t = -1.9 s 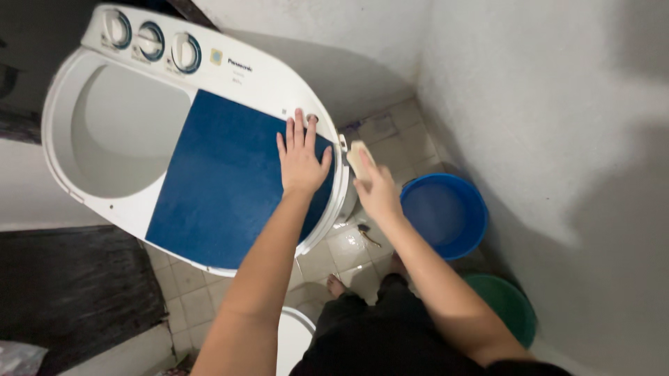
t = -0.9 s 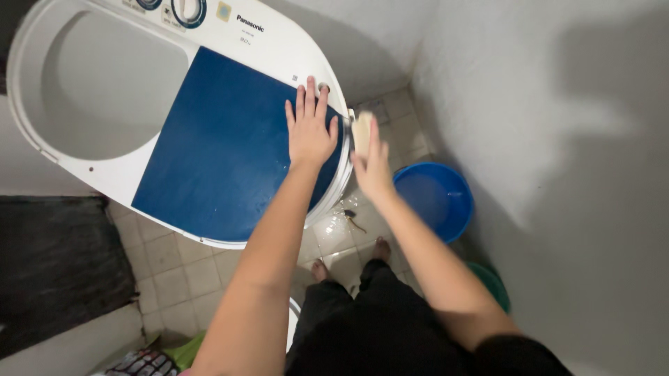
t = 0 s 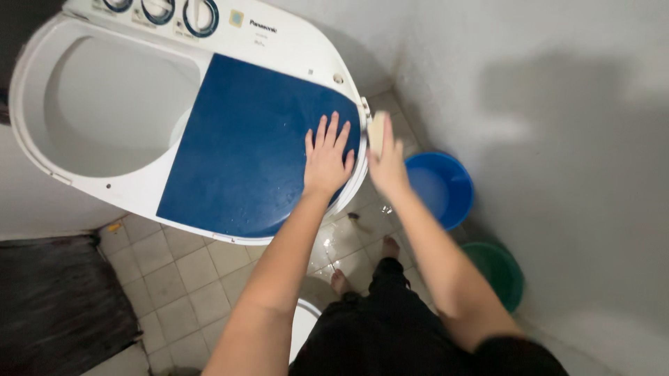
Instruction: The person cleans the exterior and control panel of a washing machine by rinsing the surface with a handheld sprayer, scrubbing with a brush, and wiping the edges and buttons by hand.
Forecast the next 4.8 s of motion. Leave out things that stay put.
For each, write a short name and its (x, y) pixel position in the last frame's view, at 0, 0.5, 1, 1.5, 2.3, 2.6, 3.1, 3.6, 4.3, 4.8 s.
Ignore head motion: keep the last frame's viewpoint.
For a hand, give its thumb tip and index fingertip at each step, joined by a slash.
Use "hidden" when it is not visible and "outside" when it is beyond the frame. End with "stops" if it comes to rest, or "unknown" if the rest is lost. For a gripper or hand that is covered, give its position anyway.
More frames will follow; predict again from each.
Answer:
cream scrub brush: (377, 134) (379, 125) (374, 109) (372, 106) (362, 106) (275, 116) (316, 116) (336, 106) (269, 63) (260, 63)
left hand: (351, 154)/(346, 122) (350, 154)/(346, 122) (353, 152)/(349, 120) (354, 151)/(350, 120) (320, 136)/(306, 110) (274, 139)/(251, 125) (283, 134)/(267, 117) (282, 132)/(264, 115) (278, 146)/(254, 128) (288, 150)/(263, 130)
right hand: (369, 157)/(389, 119) (369, 146)/(394, 109) (368, 136)/(384, 95) (367, 131)/(377, 89) (354, 134)/(367, 89) (286, 137)/(268, 95) (318, 135)/(328, 99) (332, 127)/(346, 88) (274, 86)/(262, 39) (266, 84)/(250, 42)

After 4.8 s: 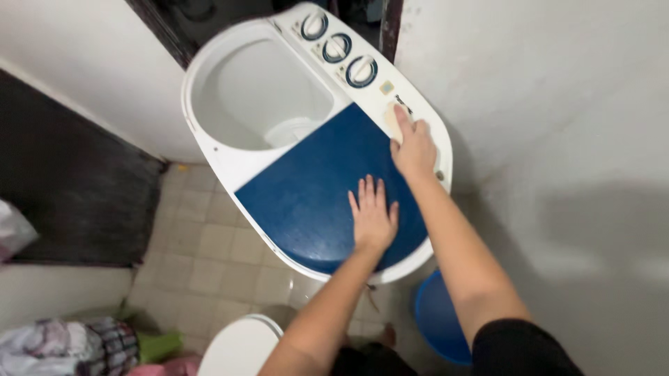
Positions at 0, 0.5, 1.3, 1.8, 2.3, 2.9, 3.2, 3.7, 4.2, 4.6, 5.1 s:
cream scrub brush: (396, 123) (407, 108) (470, 167) (441, 169) (438, 159) (422, 139) (440, 160) (457, 193) (459, 209) (457, 197) (456, 200)
left hand: (395, 204)/(378, 180) (401, 198)/(382, 174) (444, 165)/(423, 139) (440, 183)/(415, 160) (441, 184)/(410, 162) (439, 183)/(411, 160) (437, 182)/(408, 159) (434, 177)/(406, 155) (432, 176)/(404, 155) (432, 172)/(405, 151) (430, 170)/(402, 150)
right hand: (394, 142)/(395, 105) (403, 130)/(405, 90) (468, 175)/(479, 162) (443, 183)/(448, 163) (442, 175)/(444, 147) (426, 155)/(429, 130) (440, 171)/(441, 146) (454, 199)/(458, 172) (458, 214)/(460, 188) stops

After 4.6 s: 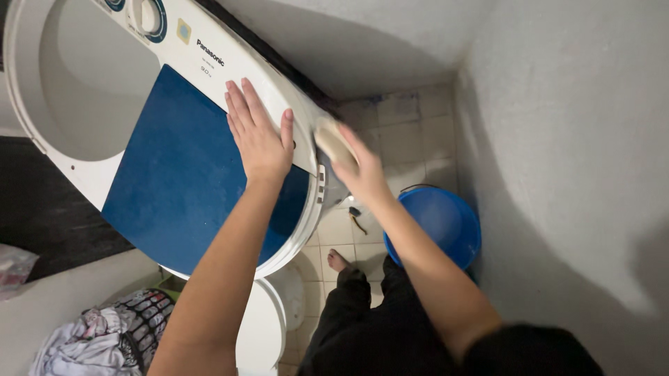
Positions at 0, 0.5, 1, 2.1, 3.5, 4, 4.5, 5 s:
cream scrub brush: (334, 145) (335, 149) (337, 140) (331, 107) (325, 88) (301, 62) (345, 110) (352, 137)
left hand: (291, 111)/(242, 82) (288, 109)/(238, 80) (294, 107)/(245, 77) (296, 111)/(247, 79) (289, 110)/(252, 80) (291, 110)/(255, 81) (291, 96)/(261, 65) (282, 100)/(272, 69)
right hand: (334, 158)/(342, 121) (334, 161)/(343, 126) (335, 153)/(346, 114) (326, 124)/(342, 91) (320, 104)/(334, 72) (300, 77)/(305, 43) (336, 124)/(354, 88) (341, 154)/(368, 117)

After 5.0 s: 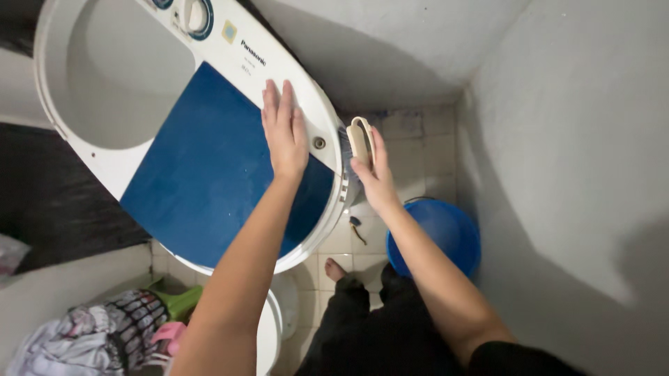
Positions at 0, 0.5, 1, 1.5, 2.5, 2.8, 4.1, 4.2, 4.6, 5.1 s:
cream scrub brush: (360, 143) (336, 137) (340, 154) (335, 155) (348, 137) (320, 86) (338, 126) (345, 131) (353, 161) (343, 134)
left hand: (296, 111)/(286, 83) (293, 115)/(290, 89) (294, 115)/(292, 85) (292, 121)/(288, 90) (310, 122)/(279, 89) (312, 124)/(279, 91) (315, 121)/(284, 88) (322, 126)/(285, 91) (343, 142)/(330, 108) (346, 135)/(334, 106)
right hand: (351, 158)/(373, 125) (330, 156)/(352, 125) (330, 165)/(351, 139) (334, 172)/(349, 143) (350, 137)/(347, 121) (330, 93)/(327, 78) (351, 133)/(344, 119) (354, 140)/(350, 127) (360, 167)/(359, 157) (357, 141)/(351, 129)

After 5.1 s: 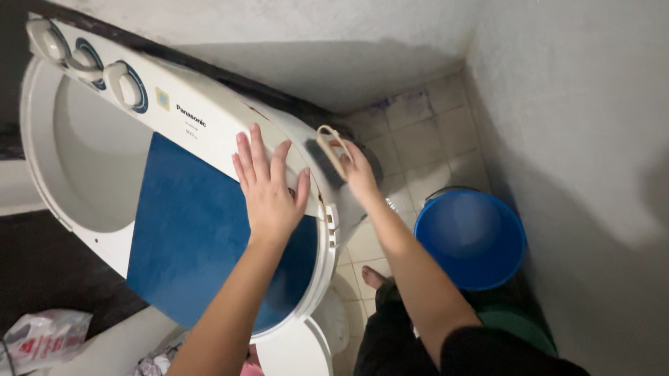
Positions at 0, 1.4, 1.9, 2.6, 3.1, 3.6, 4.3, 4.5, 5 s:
cream scrub brush: (331, 154) (350, 169) (328, 155) (324, 210) (315, 237) (320, 210) (320, 170) (305, 127) (313, 142)
left hand: (307, 172)/(287, 143) (302, 168)/(281, 142) (287, 171)/(275, 146) (281, 175)/(272, 146) (263, 204)/(262, 178) (267, 219)/(247, 181) (268, 220)/(246, 182) (269, 222)/(250, 183) (272, 222)/(253, 184)
right hand: (347, 160)/(339, 147) (360, 176)/(355, 164) (338, 163)/(331, 149) (333, 226)/(336, 202) (309, 243)/(326, 222) (315, 222)/(335, 204) (324, 179)/(334, 164) (313, 142)/(322, 123) (321, 159)/(329, 137)

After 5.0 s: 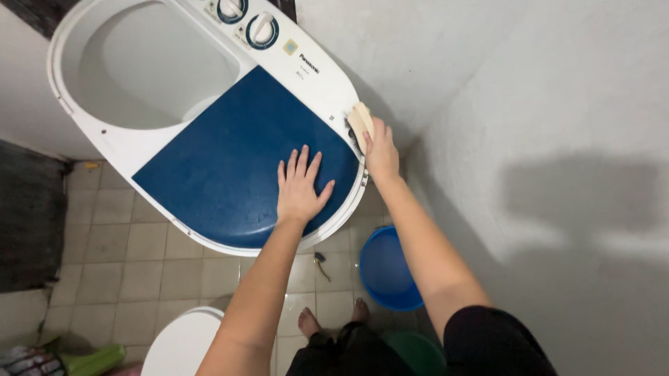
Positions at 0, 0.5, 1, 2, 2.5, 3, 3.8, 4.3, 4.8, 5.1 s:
cream scrub brush: (361, 125) (363, 131) (364, 144) (327, 128) (311, 121) (293, 102) (304, 109) (292, 129) (292, 128) (253, 151)
left hand: (332, 182)/(318, 152) (330, 183)/(317, 152) (331, 183)/(318, 153) (323, 184)/(308, 155) (324, 183)/(309, 156) (319, 184)/(308, 160) (258, 193)/(257, 183) (173, 180)/(152, 162) stops
right hand: (367, 137)/(373, 123) (366, 141)/(375, 128) (367, 155)/(374, 145) (339, 130)/(334, 108) (329, 123)/(319, 104) (314, 109)/(304, 89) (310, 118)/(309, 106) (296, 140)/(297, 127) (295, 137)/(299, 122) (267, 159)/(266, 145)

